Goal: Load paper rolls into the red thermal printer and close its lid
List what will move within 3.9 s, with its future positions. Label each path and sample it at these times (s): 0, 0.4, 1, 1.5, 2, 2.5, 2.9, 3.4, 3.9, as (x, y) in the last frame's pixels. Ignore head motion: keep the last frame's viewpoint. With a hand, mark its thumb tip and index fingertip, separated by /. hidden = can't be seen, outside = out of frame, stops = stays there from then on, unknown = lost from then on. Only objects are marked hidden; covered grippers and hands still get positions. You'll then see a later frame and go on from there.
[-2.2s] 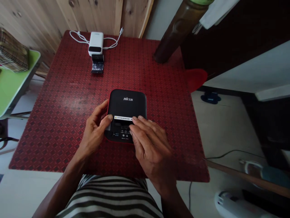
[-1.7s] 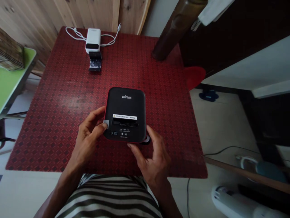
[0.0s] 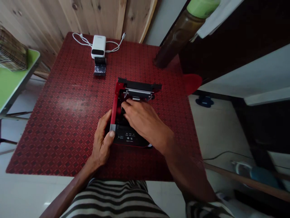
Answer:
red and black thermal printer with hinged lid: (132, 104) (133, 110) (132, 109) (131, 109) (133, 108) (131, 100) (132, 100) (134, 103) (134, 113)
black paper roll with white end: (125, 110) (182, 111) (156, 113) stops
black paper roll with white end: (150, 146) (150, 146) (150, 146) (150, 143) (141, 127) (126, 113) (126, 112) (127, 113) hidden
right hand: (128, 111)/(121, 111) (169, 111)/(177, 103) (152, 118)/(156, 109) (145, 144)/(145, 138) (140, 135)/(135, 126) (129, 114)/(124, 114) (127, 115)/(122, 113) (128, 121)/(123, 127) (139, 130)/(132, 136)

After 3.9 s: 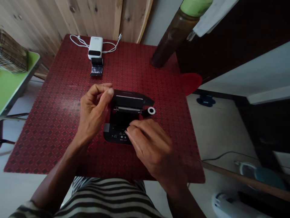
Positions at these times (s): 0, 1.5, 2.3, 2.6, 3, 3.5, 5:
red and black thermal printer with hinged lid: (126, 111) (126, 115) (127, 105) (127, 103) (127, 99) (127, 107) (127, 106)
black paper roll with white end: (150, 111) (150, 111) (150, 111) (150, 111) (150, 111) (150, 111) (141, 122)
black paper roll with white end: hidden hidden (123, 114) (123, 114) (120, 111) (163, 139) hidden
left hand: (111, 85)/(113, 93) (109, 122)/(108, 110) (108, 123)/(108, 109) stops
right hand: (132, 129)/(125, 135) (131, 142)/(141, 127) (144, 137)/(148, 123) (125, 114)/(118, 113) (123, 112)/(119, 113) (157, 141)/(156, 131) (144, 129)/(139, 118)

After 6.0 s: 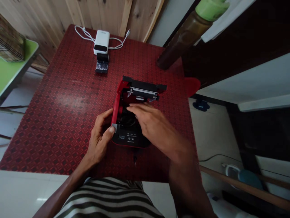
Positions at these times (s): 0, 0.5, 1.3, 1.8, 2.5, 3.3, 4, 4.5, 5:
red and black thermal printer with hinged lid: (135, 101) (135, 105) (131, 114) (131, 117) (133, 117) (135, 106) (137, 100) (138, 99) (136, 108)
black paper roll with white end: (129, 115) (129, 115) (129, 115) (129, 115) (129, 115) (129, 115) (130, 112) (128, 107) (191, 113)
left hand: (113, 125)/(114, 110) (120, 86)/(121, 80) (120, 117)/(117, 101) (116, 121)/(114, 106) (115, 122)/(114, 109) (116, 122)/(116, 108) (116, 124)/(116, 109) stops
right hand: (138, 114)/(121, 114) (140, 125)/(132, 126) (137, 133)/(132, 128) (144, 139)/(146, 125) (136, 145)/(156, 126) (136, 144)/(155, 125) (131, 111)/(125, 111) (133, 109)/(125, 103) (175, 116)/(187, 109)

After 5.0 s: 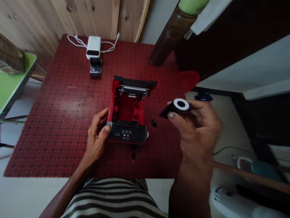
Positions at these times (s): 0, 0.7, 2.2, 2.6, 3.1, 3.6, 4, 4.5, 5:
red and black thermal printer with hinged lid: (129, 107) (130, 106) (130, 100) (128, 102) (130, 110) (128, 113) stops
black paper roll with white end: (179, 106) (150, 111) stops
black paper roll with white end: (148, 135) (148, 135) (125, 112) (123, 111) hidden hidden hidden hidden hidden
left hand: (109, 124)/(109, 109) (110, 123)/(111, 108) (109, 124)/(110, 110) (107, 113)/(107, 102) (120, 101)/(116, 100) (116, 115)/(113, 103) (113, 118)/(111, 105) (112, 121)/(111, 107) (111, 121)/(111, 108)
right hand: (166, 111)/(178, 103) (151, 123)/(155, 113) (128, 112)/(122, 114) (125, 119)/(115, 120) (136, 131)/(128, 133) (132, 130)/(129, 131) (135, 136)/(134, 127) (136, 143)/(149, 128) (135, 142)/(149, 127)

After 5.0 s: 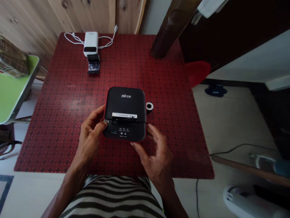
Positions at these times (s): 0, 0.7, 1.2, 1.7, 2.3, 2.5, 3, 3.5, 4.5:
red and black thermal printer with hinged lid: (126, 112) (127, 99) (129, 96) (127, 104) (125, 103) (125, 103) (124, 105) (127, 104) (128, 96)
black paper roll with white end: (149, 107) (149, 107) (149, 107) (149, 107) (149, 107) (149, 107) (149, 106) (174, 103) (122, 106)
black paper roll with white end: hidden (121, 112) (120, 106) (176, 137) (149, 135) stops
right hand: (133, 139)/(147, 124) (128, 110)/(121, 111) (127, 107)/(120, 108) (167, 141)/(167, 129) (148, 139)/(143, 129) (152, 142)/(148, 128) (147, 111)/(146, 102) (157, 114)/(160, 100) (131, 107)/(120, 109)

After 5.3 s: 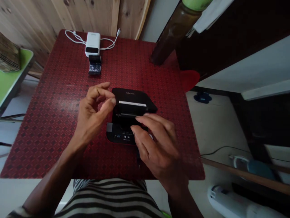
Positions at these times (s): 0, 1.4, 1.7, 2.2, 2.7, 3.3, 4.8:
red and black thermal printer with hinged lid: (129, 112) (129, 115) (129, 115) (130, 106) (130, 101) (129, 99) (129, 108)
black paper roll with white end: hidden hidden hidden (126, 113) (124, 111) (122, 107) (155, 104)
left hand: (118, 97)/(113, 96) (112, 123)/(111, 107) (112, 123)/(111, 107) (112, 124)/(110, 107) (126, 149)/(110, 109) (130, 144)/(109, 108) (128, 143)/(110, 108)
right hand: (137, 130)/(127, 129) (133, 143)/(153, 123) (132, 142)/(153, 122) (133, 142)/(151, 121) (129, 111)/(122, 112) (129, 110)/(120, 104) (146, 141)/(144, 133)

